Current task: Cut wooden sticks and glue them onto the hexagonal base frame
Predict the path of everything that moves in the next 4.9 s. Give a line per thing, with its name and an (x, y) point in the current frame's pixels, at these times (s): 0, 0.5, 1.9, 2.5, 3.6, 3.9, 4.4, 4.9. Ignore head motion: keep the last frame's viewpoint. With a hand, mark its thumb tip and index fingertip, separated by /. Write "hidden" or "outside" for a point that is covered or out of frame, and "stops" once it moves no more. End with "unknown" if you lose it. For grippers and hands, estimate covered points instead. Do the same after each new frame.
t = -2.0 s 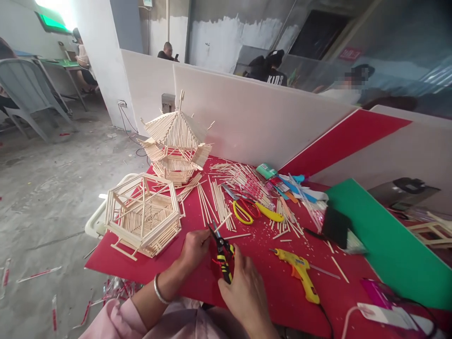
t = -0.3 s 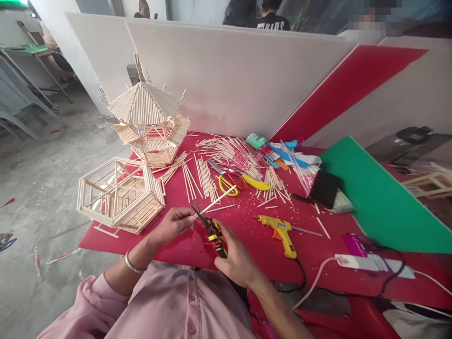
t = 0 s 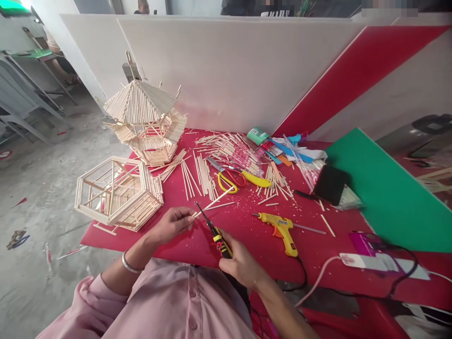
black and yellow snips: (218, 237) (212, 241) (223, 230) (212, 238) (212, 240) (208, 237) (204, 236) (201, 234)
thin wooden stick: (216, 201) (209, 204) (217, 196) (199, 209) (188, 210) (189, 211) stops
left hand: (196, 217)/(194, 225) (192, 217)/(188, 226) (190, 200)/(190, 207) (202, 214)/(202, 213) (187, 214)/(191, 216) (188, 216)/(190, 221) stops
right hand: (222, 264)/(208, 239) (219, 265)/(206, 238) (232, 247)/(226, 238) (225, 255)/(221, 232) (223, 262)/(222, 226) (217, 257)/(219, 222) (214, 256)/(217, 223) (211, 253)/(216, 221)

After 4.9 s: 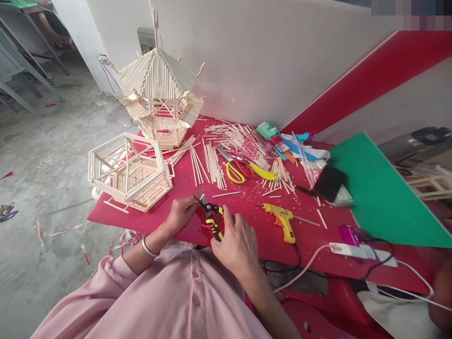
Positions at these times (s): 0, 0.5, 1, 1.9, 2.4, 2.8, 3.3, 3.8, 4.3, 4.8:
black and yellow snips: (210, 218) (212, 217) (221, 227) (228, 228) (221, 221) (219, 217) (225, 211) (219, 212) stops
thin wooden stick: (200, 198) (204, 198) (210, 206) (213, 202) (207, 200) (191, 195) (198, 193) (194, 193) (193, 194) (177, 193)
left hand: (197, 202)/(201, 206) (200, 203)/(202, 207) (208, 217)/(201, 228) (209, 208)/(204, 216) (195, 200)/(189, 211) (191, 194)/(188, 198) (199, 194)/(203, 196) (196, 194)/(200, 198) (196, 196)/(199, 199) (173, 196)/(175, 198)
right hand: (219, 235)/(225, 206) (219, 234)/(222, 207) (228, 247)/(217, 216) (235, 254)/(222, 236) (229, 242)/(222, 216) (228, 233)/(226, 204) (229, 230)/(232, 203) (223, 229)/(226, 203) stops

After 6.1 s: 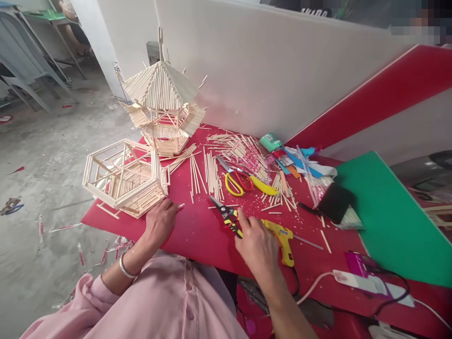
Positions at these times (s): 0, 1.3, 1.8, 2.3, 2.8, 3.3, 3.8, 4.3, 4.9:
black and yellow snips: (230, 218) (213, 209) (190, 190) (291, 180) (215, 183) (216, 194) (212, 201) (216, 187) (211, 190)
thin wooden stick: hidden hidden hidden hidden (191, 173) (190, 170) (193, 191) (207, 185) (204, 190)
left hand: (179, 207)/(177, 211) (178, 202)/(179, 198) (179, 209)/(181, 210) (183, 208)/(186, 205) (191, 188)/(191, 193) (187, 185)/(190, 186) (184, 204)/(184, 207) (197, 205)/(196, 210) (201, 204)/(203, 207)
right hand: (240, 233)/(239, 210) (217, 223)/(220, 204) (195, 204)/(198, 195) (285, 195)/(296, 193) (214, 195)/(217, 188) (213, 207)/(216, 199) (204, 211)/(207, 205) (204, 192)/(205, 187) (200, 202)/(205, 193)

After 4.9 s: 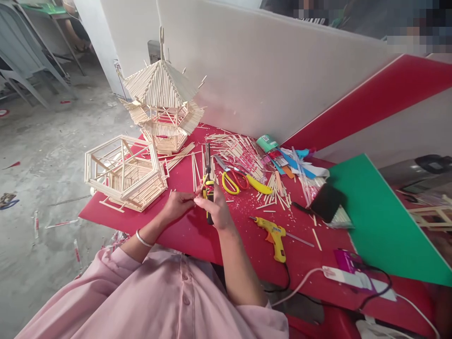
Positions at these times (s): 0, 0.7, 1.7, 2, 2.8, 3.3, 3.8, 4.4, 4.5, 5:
black and yellow snips: (208, 186) (229, 215) (211, 220) (214, 220) (211, 222) (212, 229) (209, 231) (215, 243) (216, 250) (211, 240)
thin wooden stick: (201, 186) (201, 190) (214, 196) (216, 197) (219, 196) (218, 201) (216, 200) (216, 201) (221, 202) (216, 199)
short wooden stick piece: hidden hidden hidden hidden hidden (193, 211) (193, 211) (197, 209) (198, 212) (195, 221)
left hand: (198, 200)/(200, 203) (197, 202)/(199, 206) (197, 204)/(200, 210) (196, 204)/(203, 208) (199, 207)/(199, 213) (199, 211)/(195, 219) (200, 210)/(197, 217) (204, 211)/(196, 220) (201, 213)/(198, 219) (181, 199)/(181, 203)
right hand: (197, 198)/(202, 190) (223, 231)/(231, 209) (213, 237)/(219, 218) (217, 235)/(222, 211) (213, 240)/(216, 215) (214, 249)/(211, 219) (211, 252)/(207, 224) (214, 267)/(207, 244) (217, 275)/(204, 247) (213, 262)/(202, 240)

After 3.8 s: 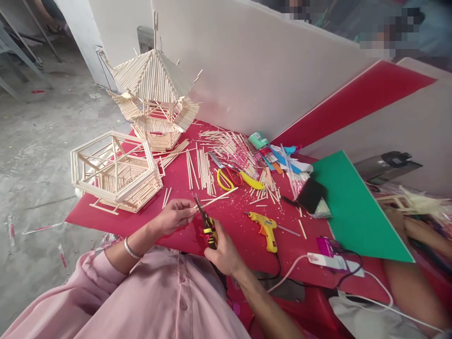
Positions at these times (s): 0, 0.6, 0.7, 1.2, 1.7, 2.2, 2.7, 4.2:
black and yellow snips: (208, 229) (214, 240) (216, 247) (210, 237) (215, 239) (237, 215) (245, 201) (213, 227)
thin wooden stick: (216, 199) (217, 200) (222, 201) (217, 198) (217, 198) (215, 206) (216, 209) (204, 202)
short wooden stick piece: (191, 210) (196, 208) (197, 211) (195, 220) (195, 220) (195, 220) (195, 220) hidden
left hand: (200, 209)/(195, 215) (203, 210)/(195, 218) (201, 212)/(197, 217) (179, 198)/(178, 202) (213, 195)/(212, 196) (214, 193)/(208, 205) (219, 211)/(216, 214) (200, 206)/(203, 211)
right hand: (210, 249)/(205, 221) (214, 264)/(205, 242) (218, 271)/(204, 245) (212, 259)/(201, 238) (222, 259)/(210, 236) (250, 227)/(244, 208) (261, 207)/(256, 189) (216, 245)/(222, 218)

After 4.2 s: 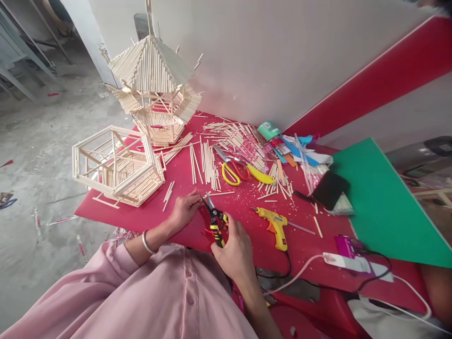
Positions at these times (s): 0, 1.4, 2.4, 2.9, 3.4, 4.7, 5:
black and yellow snips: (215, 222) (217, 228) (221, 236) (222, 237) (254, 228) (221, 213) (220, 241)
thin wooden stick: (205, 197) (213, 203) (209, 199) (209, 206) hidden hidden hidden
left hand: (202, 201)/(206, 206) (207, 205)/(199, 217) (207, 203)/(198, 211) (206, 207)/(194, 218) (201, 197)/(197, 208) (191, 185)/(192, 187) (186, 186)/(185, 190)
right hand: (219, 241)/(225, 213) (216, 245)/(214, 217) (219, 254)/(212, 221) (223, 261)/(214, 234) (248, 253)/(238, 222) (212, 205)/(216, 195) (192, 176)/(192, 176)

